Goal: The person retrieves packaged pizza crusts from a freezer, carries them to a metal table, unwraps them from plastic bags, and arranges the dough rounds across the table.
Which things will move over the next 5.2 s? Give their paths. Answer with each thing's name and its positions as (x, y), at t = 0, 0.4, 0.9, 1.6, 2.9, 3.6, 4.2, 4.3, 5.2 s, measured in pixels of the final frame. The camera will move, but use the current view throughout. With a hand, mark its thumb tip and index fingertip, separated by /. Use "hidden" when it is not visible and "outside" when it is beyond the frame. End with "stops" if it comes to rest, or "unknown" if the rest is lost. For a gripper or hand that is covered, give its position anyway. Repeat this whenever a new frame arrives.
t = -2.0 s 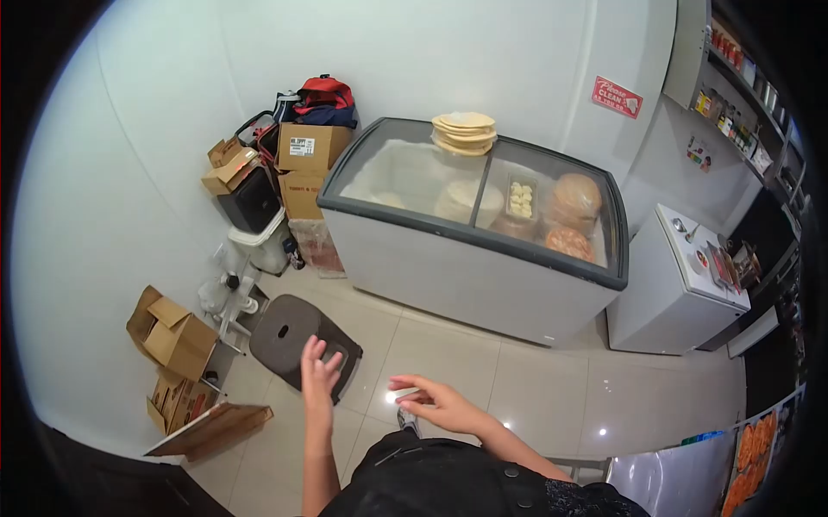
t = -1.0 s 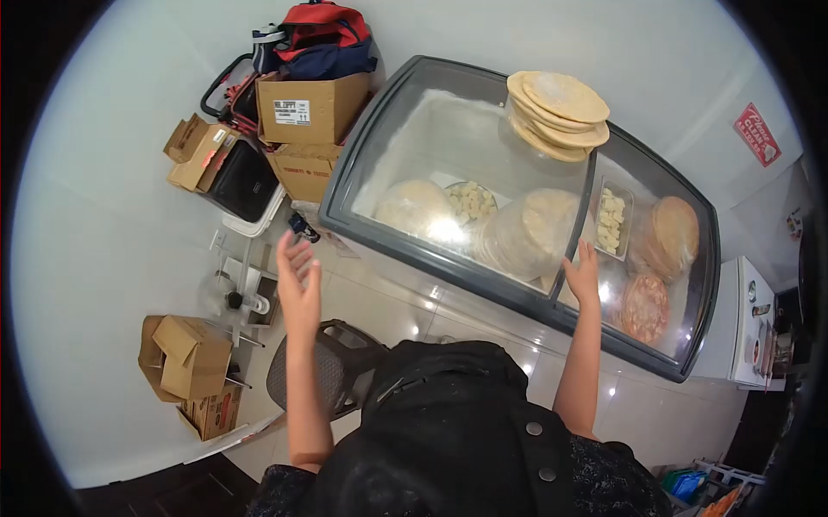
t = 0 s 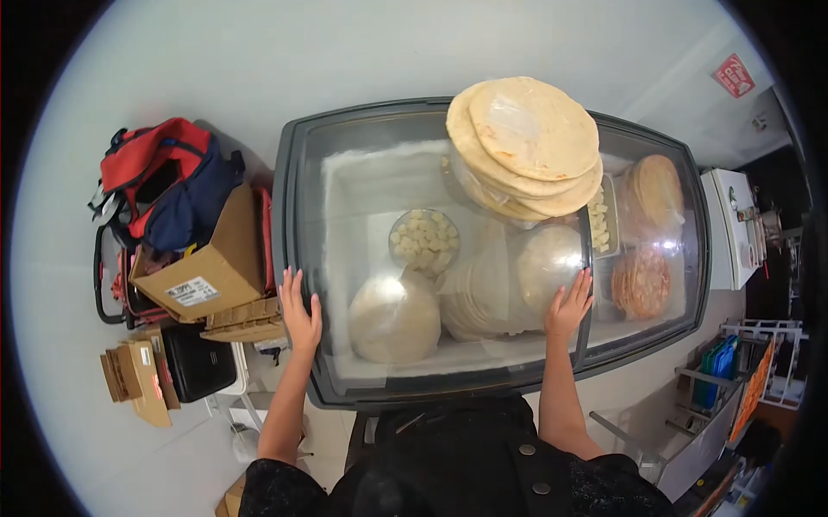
sliding glass freezer lid: (433, 252) (436, 249) (511, 244) (607, 250) (608, 244) stops
loose stack of pizza crusts: (525, 146) (525, 146) (596, 152) (662, 167) (677, 181) stops
left hand: (314, 296)/(303, 273) (324, 297)/(317, 277) (417, 291)/(409, 269) (564, 277)/(553, 259) (574, 291)/(567, 269) (373, 332)/(371, 318) (384, 336)/(385, 330) (385, 327)/(386, 319) (384, 318)/(379, 320)
right hand: (564, 287)/(583, 271) (568, 287)/(586, 269) (623, 279)/(637, 263) (677, 269)/(687, 256) (674, 265)/(684, 261) (584, 330)/(596, 316) (401, 331)/(404, 329) (407, 326)/(410, 325) (401, 327)/(401, 323)

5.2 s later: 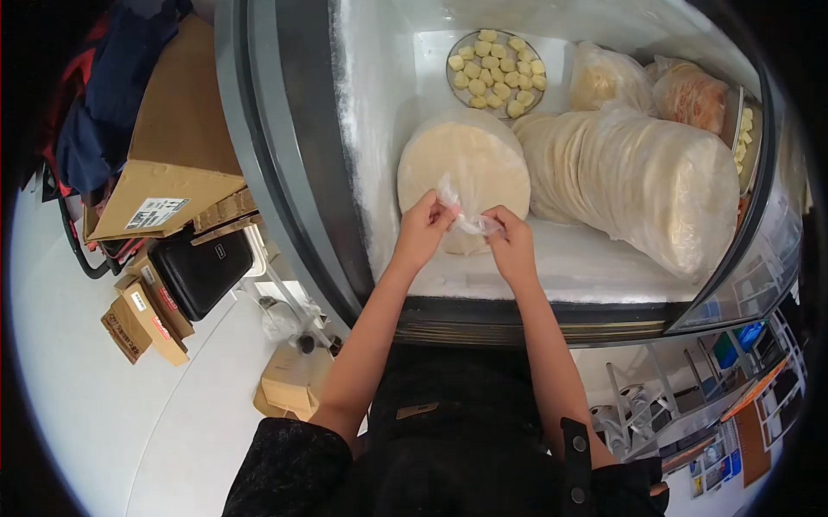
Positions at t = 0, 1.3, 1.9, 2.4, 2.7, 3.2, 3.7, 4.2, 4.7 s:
large plastic bag of pizza crusts: (463, 178) (472, 183) (477, 173) (475, 174) (482, 176) (485, 179) (471, 176) (489, 160) (494, 153)
plastic-wrapped pizza crust pack: hidden hidden hidden hidden hidden hidden (482, 191) (509, 181) (537, 190)
left hand: (457, 208)/(448, 208) (504, 214)/(517, 207) (537, 214)/(553, 199) (524, 209)/(535, 191) (514, 200)/(521, 193) (497, 247)/(504, 215) (504, 206)/(494, 194) (515, 170)/(514, 173) (515, 142)/(514, 114)
right hand: (486, 227)/(485, 219) (489, 270)/(501, 266) (513, 187)/(512, 177) (508, 198)/(518, 191) (502, 213)/(494, 217) (503, 212)/(510, 200) (508, 192)/(518, 171) (524, 162)/(531, 140) (561, 194)/(560, 183)

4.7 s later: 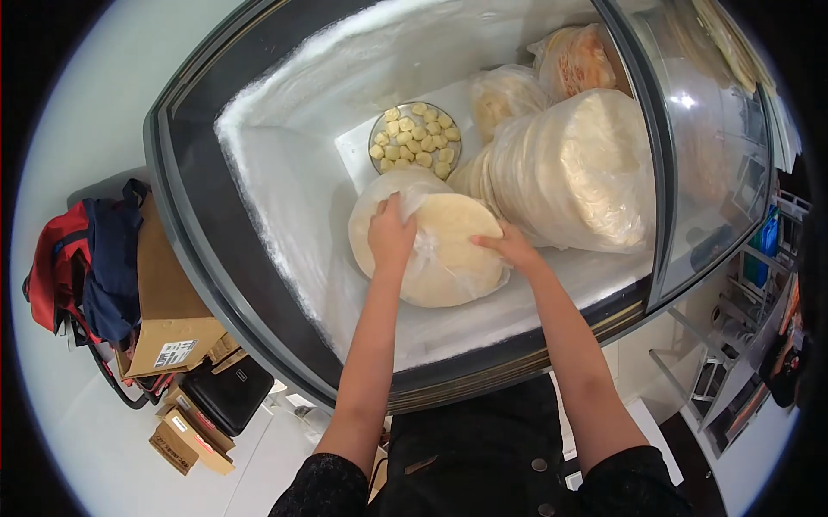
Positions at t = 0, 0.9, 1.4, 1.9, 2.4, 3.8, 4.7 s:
plastic-wrapped pizza crust pack: (450, 248) (456, 241) (459, 250) (471, 244) (693, 225) (708, 188) (708, 188)
plastic-wrapped pizza crust pack: hidden hidden hidden hidden hidden (421, 237) (453, 248)
left hand: (412, 219)/(400, 195) (405, 231)/(386, 210) (400, 222)/(394, 206) (412, 210)/(404, 200) (405, 239)/(392, 222) (414, 232)/(411, 220) (417, 232)/(409, 209)
right hand: (473, 241)/(474, 229) (493, 224)/(495, 220) (492, 252)/(494, 232) (484, 248)/(489, 234) (720, 274)/(709, 259) (446, 224)/(461, 224) (474, 264)/(478, 261)

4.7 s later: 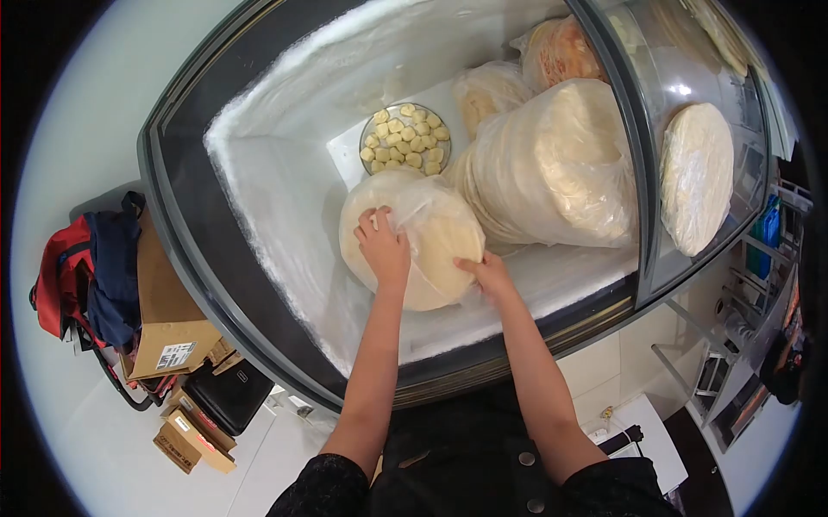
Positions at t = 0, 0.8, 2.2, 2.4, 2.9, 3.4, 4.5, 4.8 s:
plastic-wrapped pizza crust pack: (430, 248) (477, 233) (749, 198) (756, 170) (749, 170) stops
left hand: (397, 234)/(388, 211) (396, 233)/(383, 219) (398, 252)/(385, 235) (401, 259)/(393, 245) (398, 257)/(395, 245) (387, 231)/(390, 231) (374, 233)/(331, 223) (385, 235)/(341, 224)
right hand: (455, 263)/(461, 259) (503, 267)/(510, 260) (761, 279)/(756, 260) (763, 226)/(757, 213) (745, 209)/(733, 232) (628, 230)/(626, 220) (435, 225)/(435, 231) (414, 244)/(422, 240)

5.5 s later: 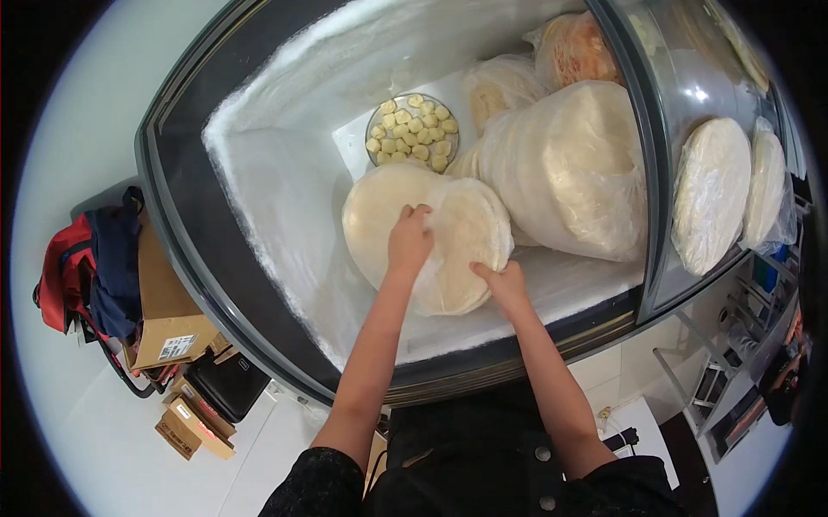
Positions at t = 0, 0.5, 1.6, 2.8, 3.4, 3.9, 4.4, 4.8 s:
plastic-wrapped pizza crust pack: (459, 246) (542, 236) (546, 238) (580, 284) (559, 239) (483, 218) (477, 208) (470, 204)
single wrapped pizza crust: hidden hidden hidden (434, 220) (436, 243) (425, 240) (422, 233) (419, 237)
left hand: (429, 232)/(431, 210) (451, 247)/(464, 226) (441, 200)/(447, 193) (459, 165)/(459, 156) (462, 226)/(470, 208) (448, 214)/(455, 199) (444, 204)/(448, 189) (451, 219)/(451, 203)
right hand: (475, 264)/(480, 265) (551, 300)/(562, 289) (562, 296)/(569, 288) (586, 344)/(597, 335) (577, 294)/(585, 281) (482, 246)/(490, 227) (474, 233)/(501, 191) (472, 229)/(468, 206)

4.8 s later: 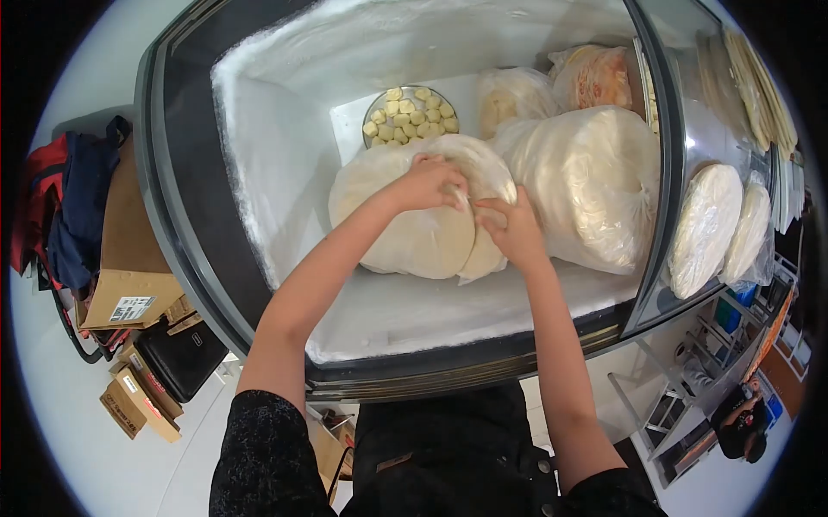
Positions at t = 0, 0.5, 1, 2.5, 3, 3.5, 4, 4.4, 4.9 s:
large plastic bag of pizza crusts: (380, 213) (380, 213) (383, 212) hidden (495, 285) stops
plastic-wrapped pizza crust pack: (484, 196) (477, 184) (480, 187) (585, 292) (615, 424) (574, 323) (554, 278) (570, 311) (646, 485)
single wrapped pizza crust: (422, 222) (420, 220) (419, 216) (546, 314) (601, 437) (566, 326) (552, 279) (570, 313) hidden
thin wrapped pizza crust: hidden hidden hidden hidden (552, 271) (552, 271) (582, 324) (611, 385) (641, 480)
left hand: (459, 209)/(461, 194) (457, 204)/(460, 189) (389, 171)/(385, 169) (444, 226)/(449, 207) (601, 444)/(590, 410) (576, 313)/(566, 302) (563, 269)/(554, 258) (597, 325)/(603, 305) (624, 512)/(632, 514)
right hand: (482, 222)/(482, 198) (458, 214)/(472, 205) (469, 220)/(480, 217) (621, 392)/(641, 349) (609, 449)/(612, 424) (577, 337)/(573, 332) (558, 287)/(559, 293) (583, 329)/(575, 319) unknown

